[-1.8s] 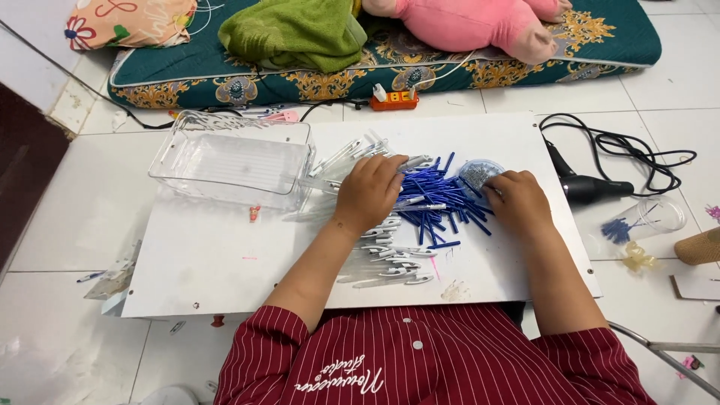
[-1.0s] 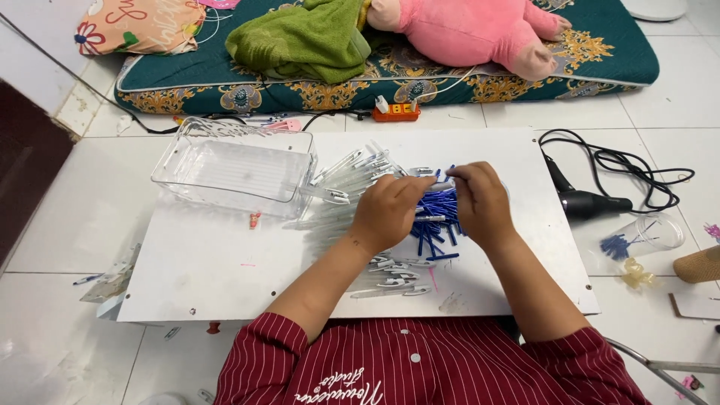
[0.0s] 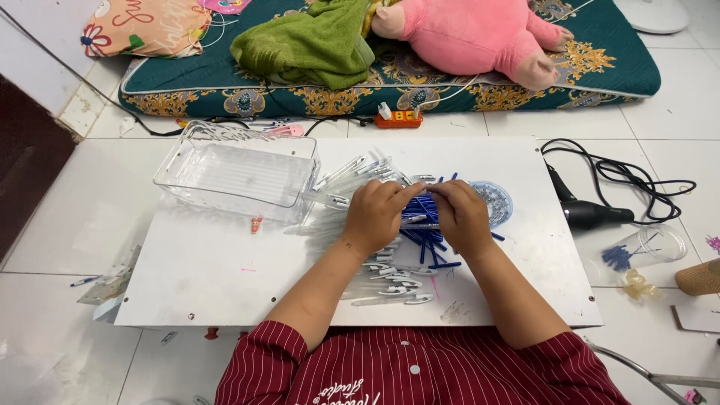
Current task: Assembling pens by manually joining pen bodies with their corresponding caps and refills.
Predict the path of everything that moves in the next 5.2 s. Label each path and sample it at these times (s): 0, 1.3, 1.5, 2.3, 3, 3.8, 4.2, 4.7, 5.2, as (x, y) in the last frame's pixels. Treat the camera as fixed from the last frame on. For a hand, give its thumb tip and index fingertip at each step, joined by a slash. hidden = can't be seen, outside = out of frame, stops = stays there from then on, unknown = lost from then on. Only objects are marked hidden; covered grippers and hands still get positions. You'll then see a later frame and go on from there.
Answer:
clear pen barrel with white clip: (417, 189) (415, 197) (414, 195) (415, 197) (413, 195) (415, 202) (402, 183) stops
left hand: (394, 201)/(422, 184) (397, 201)/(421, 191) (396, 199)/(419, 190) (397, 202)/(420, 193) (395, 198)/(418, 189) (404, 204)/(425, 200) (389, 191)/(407, 178) (393, 193)/(409, 181) (395, 195)/(411, 184)
right hand: (437, 191)/(428, 186) (433, 194)/(424, 192) (438, 193)/(430, 191) (434, 192)/(426, 191) (435, 190)/(427, 189) (431, 197)/(424, 193) (435, 207)/(433, 193) (421, 209)/(423, 199) (425, 213)/(422, 206)

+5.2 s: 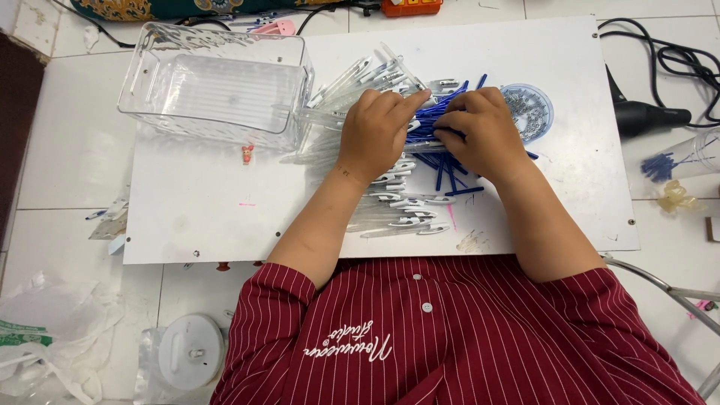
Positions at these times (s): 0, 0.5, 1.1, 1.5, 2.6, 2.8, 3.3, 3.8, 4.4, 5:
clear pen barrel with white clip: (419, 98) (418, 97) (388, 86) (392, 99) (406, 99) (408, 97) (410, 101) (409, 95) (413, 100) (414, 101)
thin blue ink refill: hidden hidden hidden hidden (448, 92) (467, 80) (465, 87) (452, 96) hidden hidden
left hand: (405, 111)/(426, 95) (403, 110)/(425, 92) (393, 108)/(384, 81) (392, 110)/(389, 94) (407, 104)/(410, 86) (407, 102)/(413, 82) (410, 105)/(413, 87) (405, 105)/(411, 85) (413, 108)/(415, 93) (415, 109)/(415, 92)
right hand: (443, 131)/(440, 122) (444, 117)/(443, 113) (496, 82)/(492, 78) (466, 99)/(463, 85) (465, 89)/(463, 89) (518, 67)/(510, 64) (513, 73)/(505, 74) (487, 104)/(484, 90) (477, 100)/(475, 98) (451, 112)/(447, 110)

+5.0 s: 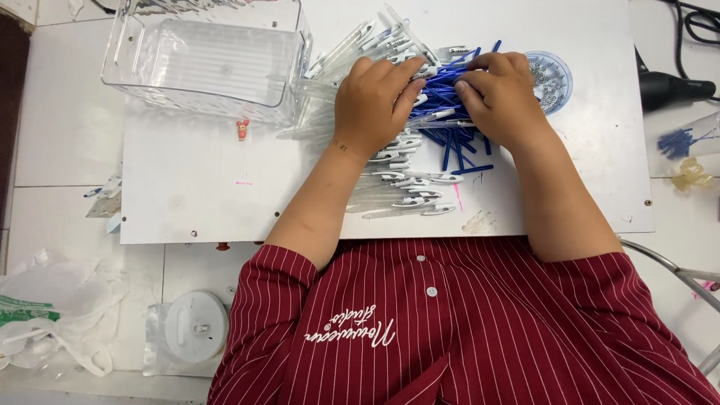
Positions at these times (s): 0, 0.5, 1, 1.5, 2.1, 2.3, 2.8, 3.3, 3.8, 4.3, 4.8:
clear pen barrel with white clip: (421, 72) (418, 70) (423, 71) (423, 73) (431, 94) (436, 96) (434, 92) (440, 103) (257, 43) (219, 66) (219, 66)
left hand: (422, 81)/(422, 61) (418, 79)/(418, 61) (421, 81)/(422, 63) (422, 82)/(424, 63) (432, 96)/(436, 81) (436, 99)/(441, 83) (437, 99)/(439, 73) (437, 103)/(440, 92) (260, 69)/(261, 35) (394, 92)/(395, 83) (403, 99)/(400, 93)
right hand: (461, 85)/(456, 82) (465, 96)/(462, 92) (463, 92)/(458, 96) (476, 76)/(476, 66) (463, 88)/(456, 89) (456, 93)/(456, 93) (462, 88)/(462, 88) (466, 83)/(462, 124) (544, 41)/(531, 49) (530, 40)/(525, 56) (517, 68)/(526, 62)

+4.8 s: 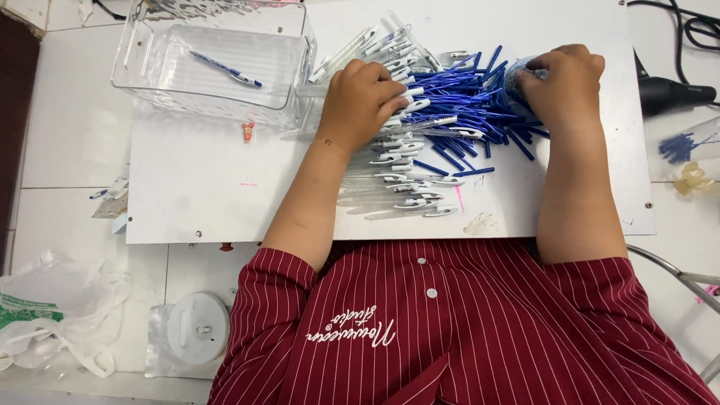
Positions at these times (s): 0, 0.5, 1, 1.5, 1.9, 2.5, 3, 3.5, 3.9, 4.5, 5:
clear pen barrel with white clip: (402, 90) (401, 86) (399, 86) (399, 90) (417, 90) (427, 105) stops
left hand: (406, 102)/(403, 97) (402, 96)/(402, 92) (399, 94)/(396, 97) (395, 88)/(390, 96) (413, 91)/(414, 93) (431, 110)/(437, 94) stops
right hand: (518, 73)/(527, 66) (522, 73)/(528, 73) (522, 77)/(530, 71) (534, 64)/(535, 67) (489, 71)/(484, 68) (449, 99)/(444, 99) stops

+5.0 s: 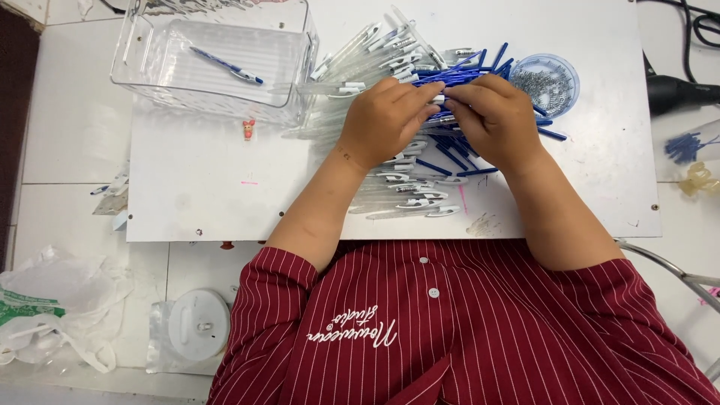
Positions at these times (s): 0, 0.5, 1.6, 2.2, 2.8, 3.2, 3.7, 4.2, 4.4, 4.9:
clear pen barrel with white clip: (432, 100) (399, 70) (406, 72) (417, 81) (404, 64) (384, 50) (388, 52) (390, 53) (384, 51) (423, 82)
short blue pen plunger: hidden hidden hidden hidden hidden hidden hidden (504, 68) (509, 72) (489, 50)
round blue dish of springs: (547, 85) (547, 85) (547, 85) hidden hidden hidden hidden (568, 92) (574, 93) (559, 97)
left hand: (435, 108)/(439, 87) (399, 73)/(399, 75) (410, 80)/(414, 62) (421, 91)/(424, 70) (403, 76)/(409, 54) (390, 65)/(395, 45) (389, 66)/(393, 47) (391, 67)/(396, 49) (384, 63)/(389, 44) (422, 93)/(432, 69)
right hand: (451, 99)/(450, 93) (486, 74)/(485, 56) (531, 53)/(517, 55) (522, 54)/(510, 55) (515, 46)/(507, 35) (488, 59)/(514, 43) (517, 53)/(510, 55) (525, 69)/(516, 62) (520, 78)/(522, 72) (506, 59)/(498, 51)

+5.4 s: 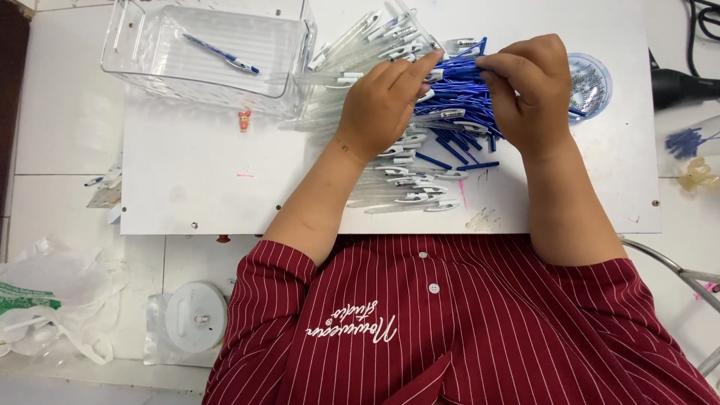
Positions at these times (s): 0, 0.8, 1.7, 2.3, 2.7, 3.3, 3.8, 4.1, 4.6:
clear pen barrel with white clip: (428, 75) (441, 100) (444, 99) (256, 54) (267, 58) (260, 65) stops
short blue pen plunger: (461, 64) (451, 98) (351, 59) (288, 34) stops
left hand: (423, 84)/(437, 53) (430, 101)/(447, 90) (442, 105)/(447, 94) (274, 55)/(281, 33) (300, 42)/(288, 39) (316, 25)/outside (335, 85)/(354, 82) (343, 77)/(355, 75) (372, 74)/(404, 58)
right hand: (490, 65)/(481, 62) (460, 91)/(458, 103) (465, 83)/(481, 120) (555, 32)/(544, 55) (589, 21)/(586, 52) (601, 15)/(599, 31) (577, 24)/(576, 37) (576, 28)/(575, 33) (547, 66)/(556, 68)

